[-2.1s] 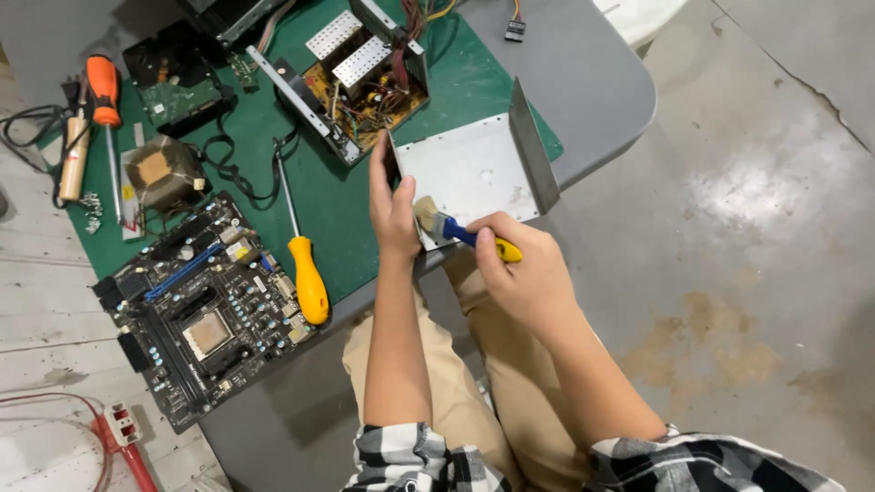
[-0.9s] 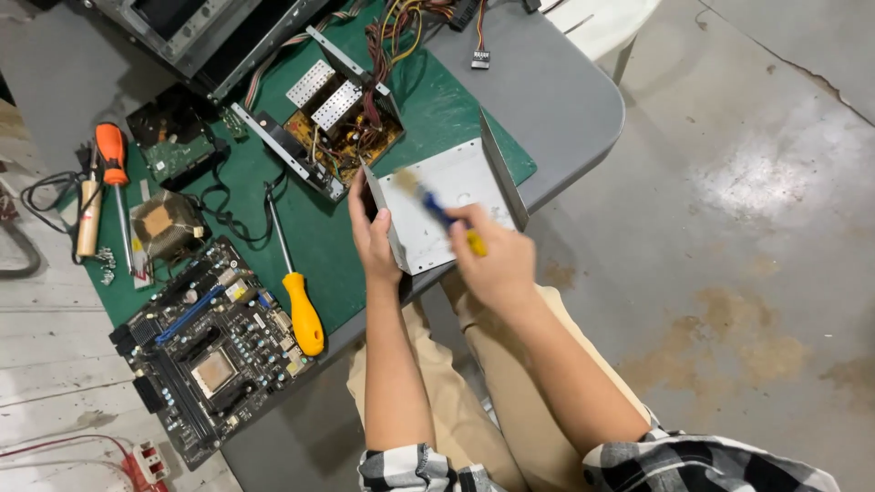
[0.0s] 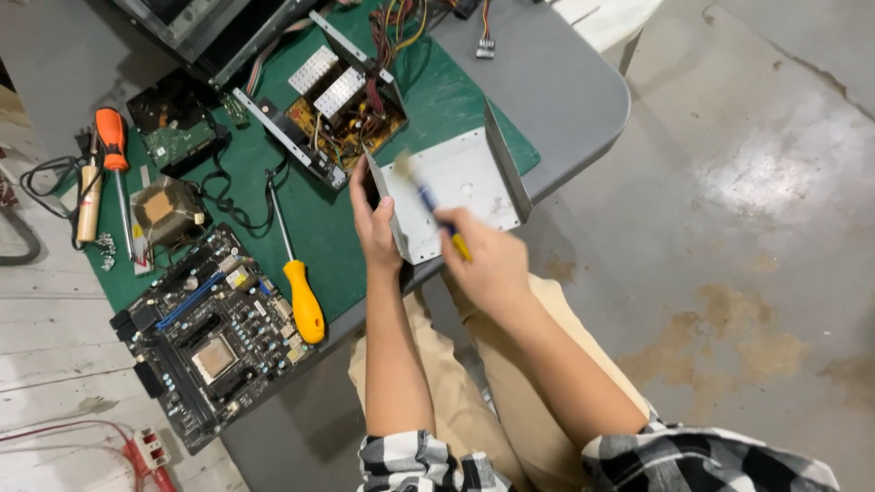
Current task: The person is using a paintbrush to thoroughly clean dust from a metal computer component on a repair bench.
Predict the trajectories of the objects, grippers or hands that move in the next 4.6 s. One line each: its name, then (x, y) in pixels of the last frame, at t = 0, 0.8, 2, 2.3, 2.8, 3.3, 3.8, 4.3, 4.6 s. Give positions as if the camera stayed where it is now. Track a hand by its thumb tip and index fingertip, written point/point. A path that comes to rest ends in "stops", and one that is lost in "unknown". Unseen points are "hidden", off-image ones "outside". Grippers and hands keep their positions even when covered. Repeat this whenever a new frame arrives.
paintbrush with blue and yellow handle: (433, 208) (429, 211) (466, 246) (470, 259) (476, 269) (476, 262) (484, 254) (482, 266) (476, 219)
right hand: (443, 237)/(442, 220) (447, 244)/(437, 221) (484, 234)/(480, 253) (492, 238)/(478, 258) (497, 245)/(482, 264) (495, 233)/(481, 255) (511, 230)/(489, 250) (506, 233)/(488, 255) (501, 224)/(485, 233)

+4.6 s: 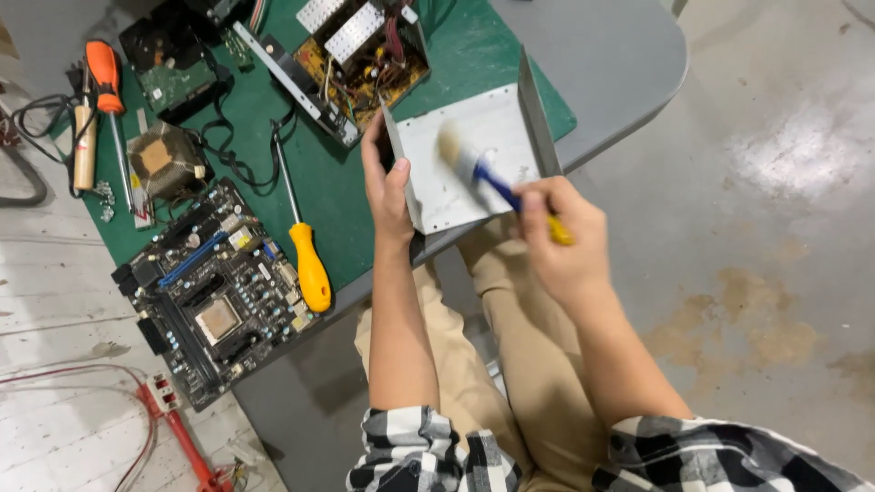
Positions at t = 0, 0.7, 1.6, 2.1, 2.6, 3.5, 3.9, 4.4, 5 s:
grey U-shaped metal power supply cover: (470, 152) (474, 151) (466, 155) (475, 171) (445, 152) (400, 104) (393, 109) (417, 112) (420, 104)
paintbrush with blue and yellow handle: (503, 189) (483, 201) (456, 142) (521, 207) (476, 217) (462, 235) (512, 170) (458, 214) (490, 163)
left hand: (401, 158)/(379, 112) (403, 155)/(378, 109) (406, 155)/(381, 112) (433, 186)/(374, 117) (427, 227)/(363, 163) (385, 183)/(293, 138) (416, 186)/(308, 151) (420, 205)/(333, 151) (418, 200)/(332, 139)
right hand: (532, 196)/(512, 205) (509, 208)/(498, 211) (462, 191)/(463, 159) (532, 241)/(531, 213) (506, 253)/(492, 228) (488, 261)/(475, 237) (537, 211)/(526, 181) (487, 247)/(473, 222) (516, 183)/(501, 162)

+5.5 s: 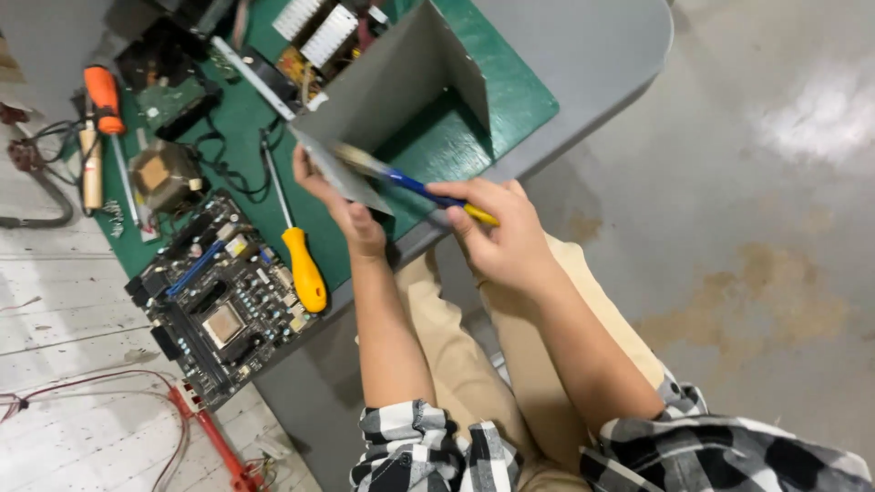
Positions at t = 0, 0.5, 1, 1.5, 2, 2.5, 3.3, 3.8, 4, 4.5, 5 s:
grey U-shaped metal power supply cover: (387, 93) (379, 101) (386, 112) (390, 105) (391, 103) (387, 98) (384, 91) (383, 96) (384, 89) stops
paintbrush with blue and yellow handle: (414, 186) (415, 194) (422, 187) (403, 198) (385, 186) (414, 153) (458, 114) (449, 124) (423, 152) (439, 132) (459, 118)
left hand: (366, 214)/(298, 146) (359, 211)/(316, 162) (350, 217)/(339, 180) (356, 213)/(313, 154) (351, 222)/(316, 147) (350, 218)/(311, 144) (365, 211)/(306, 137) (377, 196)/(314, 139) (378, 197)/(317, 136) (373, 194)/(315, 135) (413, 192)/(316, 141)
right hand: (446, 208)/(426, 188) (438, 215)/(421, 193) (447, 213)/(425, 192) (425, 222)/(410, 208) (427, 223)/(407, 202) (456, 197)/(450, 164) (481, 186)/(479, 148) (479, 189)/(474, 155) (469, 195)/(460, 165) (483, 183)/(476, 150) (487, 190)/(484, 151)

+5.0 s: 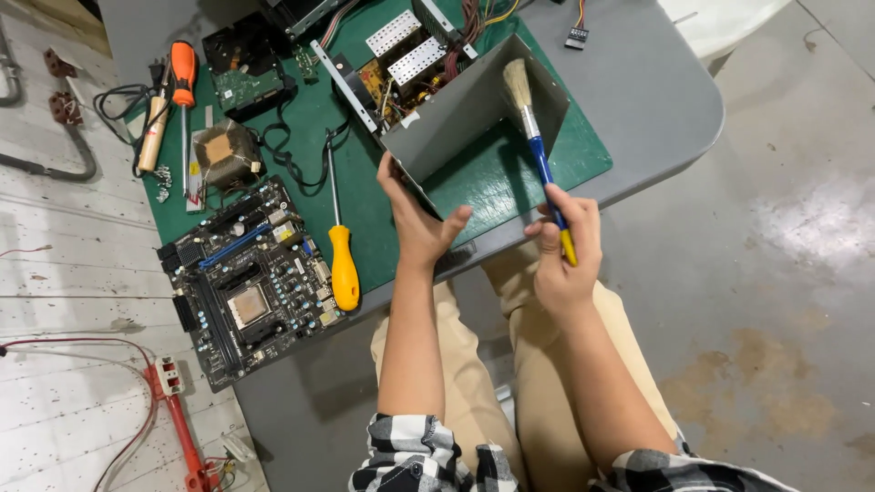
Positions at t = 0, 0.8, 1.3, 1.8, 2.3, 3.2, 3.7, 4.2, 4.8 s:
grey U-shaped metal power supply cover: (472, 113) (479, 119) (477, 119) (298, 182) (341, 167) (398, 154) (462, 138) (474, 122) (470, 127)
paintbrush with blue and yellow handle: (539, 154) (541, 155) (548, 141) (424, 271) (456, 214) (574, 137) (595, 125) (746, 30) (615, 162)
left hand: (476, 214)/(391, 150) (480, 211)/(405, 154) (475, 208)/(405, 157) (398, 229)/(336, 205) (368, 251)/(327, 224) (396, 227)/(338, 214) (469, 219)/(388, 179) (462, 206)/(399, 164) (466, 205)/(397, 165)
right hand: (553, 224)/(554, 188) (547, 215)/(542, 186) (556, 210)/(556, 175) (455, 284)/(437, 270) (478, 237)/(468, 217) (566, 179)/(557, 171) (600, 175)/(592, 152) (729, 51)/(743, 27) (637, 209)/(628, 172)

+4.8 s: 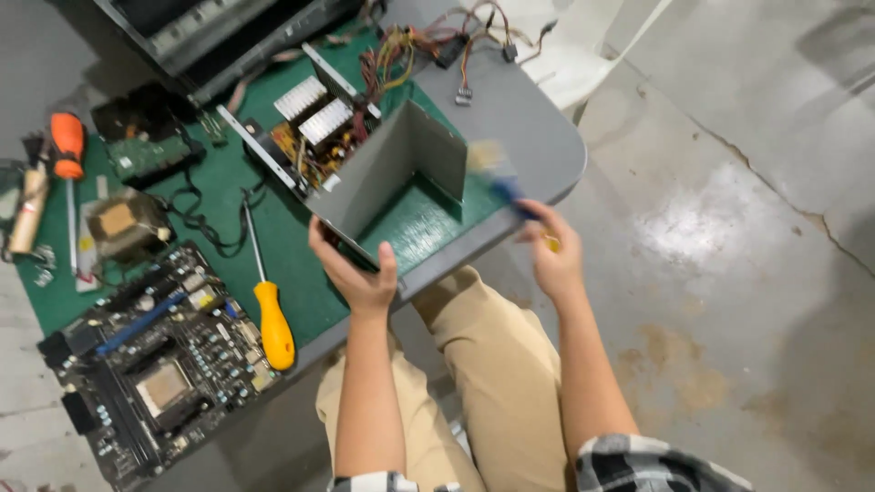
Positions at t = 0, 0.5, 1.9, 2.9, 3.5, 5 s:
grey U-shaped metal power supply cover: (386, 174) (387, 176) (384, 169) (395, 168) (287, 212) (404, 187)
paintbrush with blue and yellow handle: (513, 195) (594, 200) (413, 229) (430, 215) (384, 302) (491, 202)
left hand: (390, 243)/(319, 213) (402, 247)/(313, 205) (393, 240)/(317, 205) (406, 243)/(325, 199) (368, 291)/(282, 275) (408, 257)/(326, 203)
right hand: (537, 232)/(524, 203) (599, 235)/(585, 231) (420, 263)/(422, 277) (440, 253)/(437, 264) (405, 316)/(402, 326) (517, 245)/(510, 219)

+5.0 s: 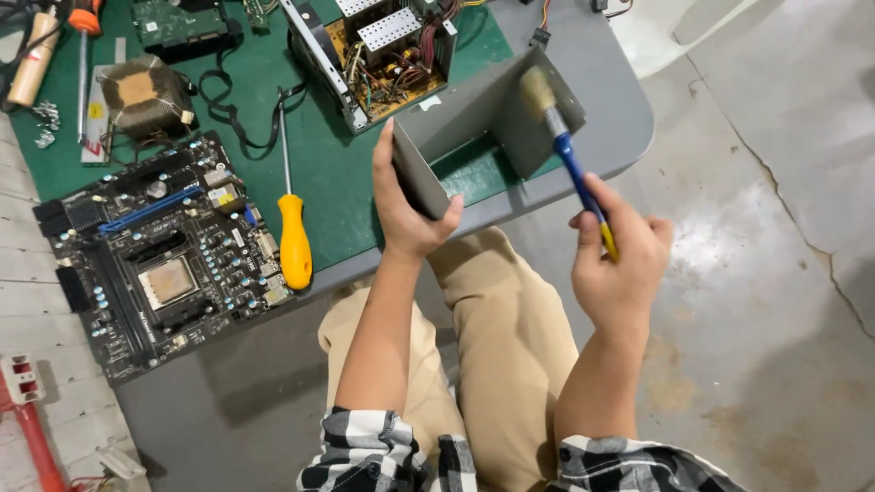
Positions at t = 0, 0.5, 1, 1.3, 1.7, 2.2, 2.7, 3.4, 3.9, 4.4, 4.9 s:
grey U-shaped metal power supply cover: (476, 120) (415, 118) (422, 115) (421, 112) (424, 113) (423, 110) (422, 115) (418, 118) (428, 128) (427, 138) (440, 156)
paintbrush with blue and yellow handle: (569, 157) (582, 193) (534, 182) (481, 226) (504, 199) (493, 201) (508, 173) (488, 163) (449, 160) (469, 240) (437, 249)
left hand: (461, 200)/(384, 121) (343, 164)/(357, 131) (375, 135)/(348, 128) (385, 131)/(348, 128) (391, 132)/(348, 127) (387, 128)/(346, 127) (376, 126)/(354, 128) (371, 128)/(350, 129) (372, 141)/(371, 126) (360, 150)/(375, 127) (367, 186)/(398, 179)
right hand: (586, 210)/(585, 180) (622, 256)/(616, 218) (564, 206)/(550, 211) (515, 232)/(499, 223) (531, 214)/(516, 200) (520, 219)/(507, 204) (541, 202)/(528, 181) (505, 197)/(495, 174) (475, 203)/(468, 173) (496, 272)/(480, 246) (459, 304)/(450, 274)

